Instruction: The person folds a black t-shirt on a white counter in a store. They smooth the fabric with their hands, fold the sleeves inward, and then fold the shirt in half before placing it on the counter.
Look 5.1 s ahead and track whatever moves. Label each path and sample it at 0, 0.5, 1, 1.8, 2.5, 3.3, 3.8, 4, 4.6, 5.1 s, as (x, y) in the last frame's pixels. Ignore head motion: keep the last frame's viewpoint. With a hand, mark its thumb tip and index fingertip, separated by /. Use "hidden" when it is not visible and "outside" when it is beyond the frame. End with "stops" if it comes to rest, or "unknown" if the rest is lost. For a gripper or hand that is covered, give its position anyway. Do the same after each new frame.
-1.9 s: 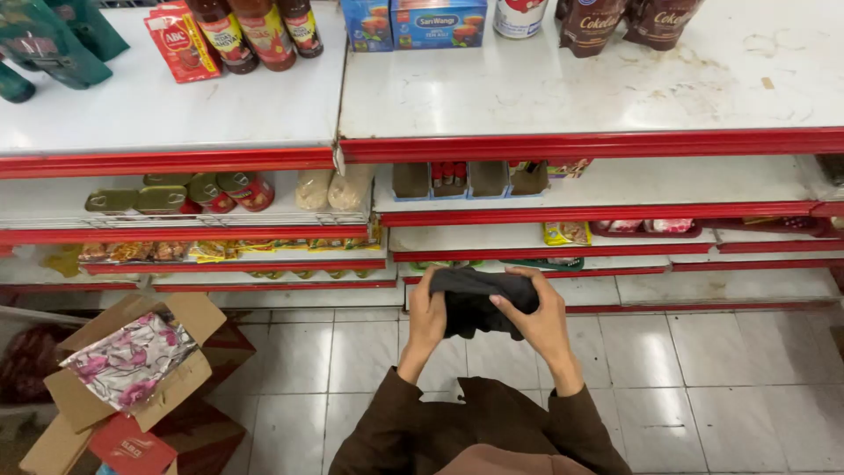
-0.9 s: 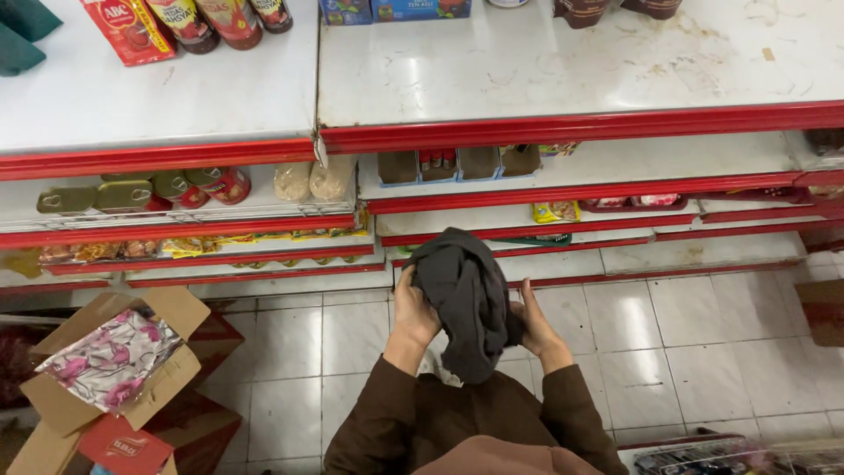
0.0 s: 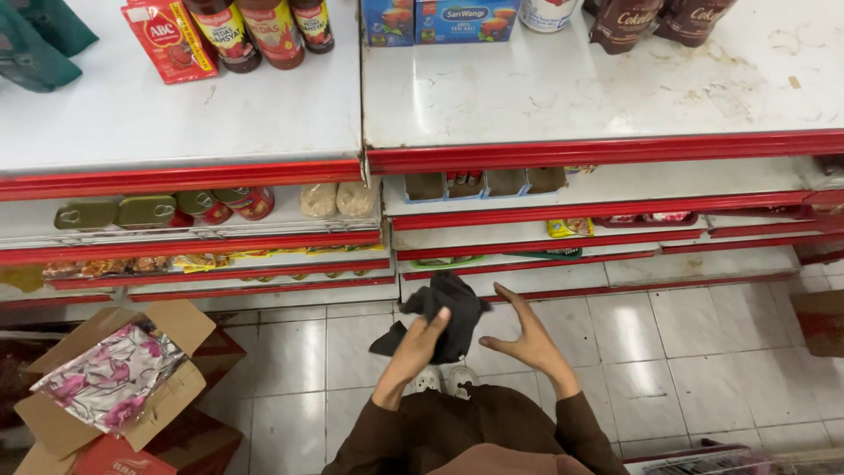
black t-shirt with white lettering: (442, 317) (448, 314) (477, 308) (504, 277) (514, 131) (450, 121) (443, 124) (441, 121) (435, 123) (464, 117)
left hand: (447, 311)/(453, 327) (430, 314)/(427, 291) (403, 307)/(403, 302) (446, 286)/(445, 251) (516, 128)/(504, 98) (426, 68)/(426, 63) (425, 78)/(427, 63) (423, 78)/(427, 77) (417, 84)/(417, 73) (454, 132)/(441, 88)
right hand: (483, 345)/(495, 285) (487, 329)/(492, 293) (525, 289)/(538, 281) (553, 263)/(560, 220) (556, 105)/(560, 85) (470, 86)/(476, 70) (465, 83)/(468, 62) (467, 79)/(466, 63) (457, 84)/(457, 68) (470, 119)/(461, 83)

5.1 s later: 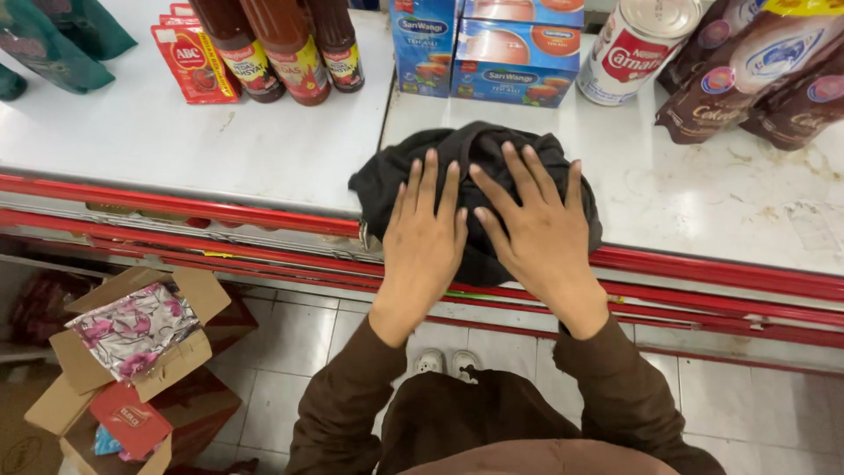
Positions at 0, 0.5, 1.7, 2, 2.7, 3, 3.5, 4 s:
black t-shirt with white lettering: (475, 198) (613, 195) (542, 207) (442, 190) (491, 191) (557, 195) (642, 218) (457, 194)
left hand: (462, 209)/(455, 163) (608, 207)/(622, 153) (523, 217)/(541, 168) (426, 198)/(431, 150) (475, 203)/(485, 155) (556, 198)/(562, 150) (619, 228)/(652, 189) (444, 187)/(450, 159)
right hand: (480, 204)/(476, 164) (634, 198)/(636, 173) (533, 213)/(548, 183) (435, 193)/(441, 161) (502, 206)/(500, 171) (578, 203)/(573, 172) (649, 223)/(655, 209) (466, 202)/(461, 173)

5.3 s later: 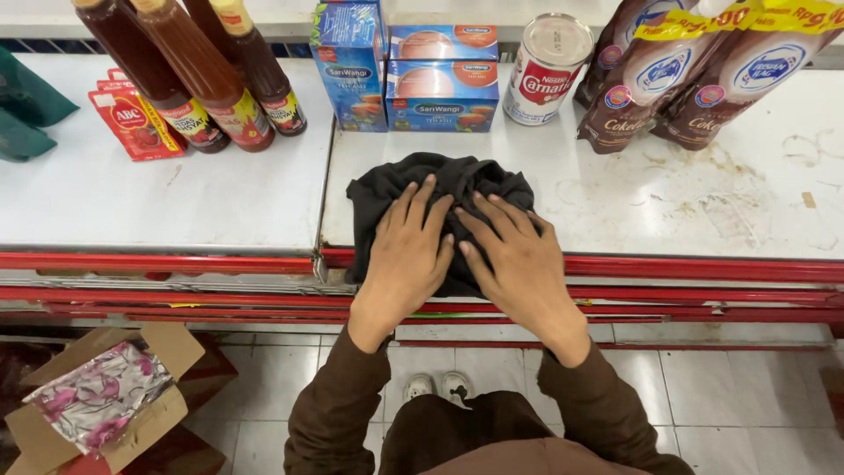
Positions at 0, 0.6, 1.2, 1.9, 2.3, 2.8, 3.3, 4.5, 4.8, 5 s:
black t-shirt with white lettering: (448, 220) (471, 228) (387, 210) (659, 223) (529, 222) (486, 225) (795, 217) (690, 225) (556, 219) (465, 219)
left hand: (449, 236)/(448, 196) (461, 235)/(472, 200) (380, 211)/(381, 171) (654, 235)/(670, 189) (518, 239)/(540, 199) (483, 241)/(485, 192) (796, 236)/(806, 185) (656, 248)/(679, 215) (532, 245)/(548, 209) (449, 250)/(459, 203)
right hand: (463, 242)/(459, 211) (484, 235)/(482, 212) (392, 215)/(388, 183) (681, 229)/(677, 219) (538, 229)/(541, 215) (495, 235)/(491, 211) outside/(840, 199) (701, 231)/(712, 216) (566, 225)/(576, 207) (472, 221)/(476, 201)

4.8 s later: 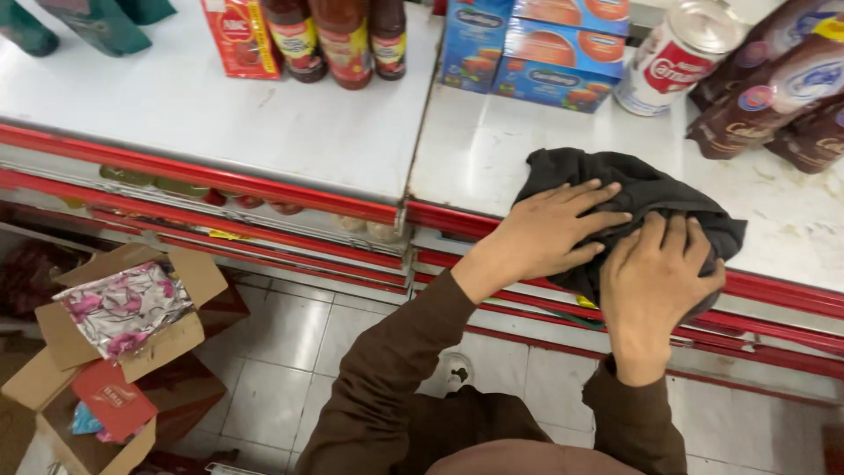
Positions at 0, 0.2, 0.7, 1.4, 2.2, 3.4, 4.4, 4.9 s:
black t-shirt with white lettering: (628, 226) (529, 207) (517, 191) (482, 288) (420, 362) (260, 278) (347, 324) (327, 301)
left hand: (594, 248)/(621, 213) (503, 236)/(526, 189) (503, 213)/(508, 182) (477, 317)/(488, 288) (405, 370)/(412, 355) (212, 304)/(197, 248) (255, 277)/(291, 267) (275, 315)/(298, 302)
right hand: (638, 233)/(653, 217) (536, 211)/(546, 191) (521, 204)/(525, 190) (508, 309)/(553, 303) (431, 373)/(455, 324) (354, 317)/(382, 300) (411, 339)/(413, 312) (345, 327)/(365, 298)

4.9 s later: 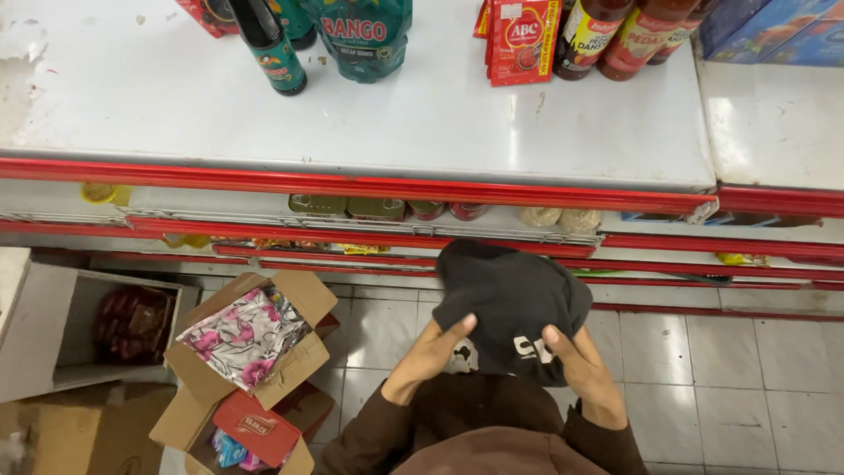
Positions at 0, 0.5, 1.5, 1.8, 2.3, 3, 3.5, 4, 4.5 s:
black t-shirt with white lettering: (514, 306) (511, 303) (496, 163) (518, 166) (533, 171) (553, 178) (584, 181) (435, 175) (484, 187)
left hand: (466, 328)/(474, 311) (420, 328)/(389, 326) (476, 158)/(467, 111) (501, 155)/(492, 111) (520, 179)/(530, 136) (549, 188)/(541, 143) (571, 195)/(561, 137) (422, 155)/(410, 117) (471, 182)/(475, 143)
right hand: (553, 330)/(550, 295) (601, 318)/(609, 296) (512, 154)/(518, 108) (531, 156)/(527, 117) (539, 172)/(563, 131) (570, 171)/(569, 130) (613, 169)/(637, 132) (448, 161)/(453, 121) (497, 174)/(499, 139)

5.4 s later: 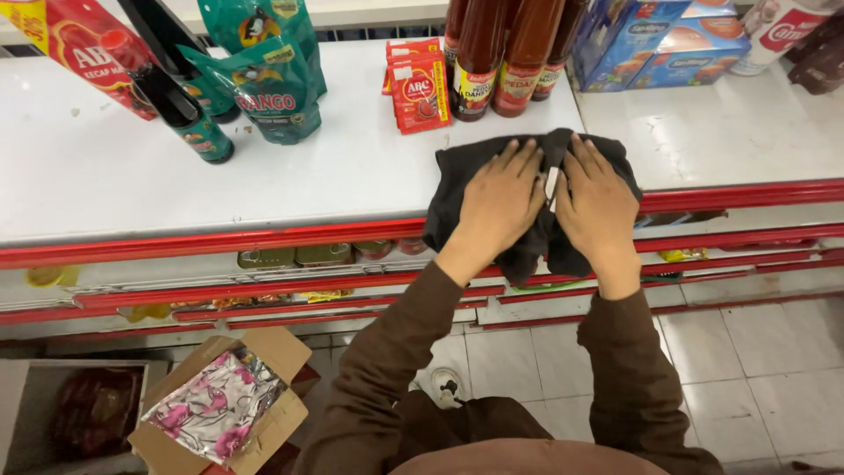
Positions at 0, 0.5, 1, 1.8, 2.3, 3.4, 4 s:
black t-shirt with white lettering: (538, 201) (521, 211) (526, 206) (515, 227) (494, 236) (480, 220) (493, 236)
left hand: (542, 184)/(539, 151) (509, 209)/(508, 168) (521, 199)/(526, 159) (505, 221)/(511, 185) (476, 228)/(483, 194) (485, 213)/(475, 179) (500, 244)/(514, 226)
right hand: (559, 173)/(562, 153) (553, 200)/(559, 169) (549, 187)/(553, 164) (607, 224)/(622, 207) (635, 260)/(643, 252) (505, 212)/(507, 191) (514, 251)/(539, 222)

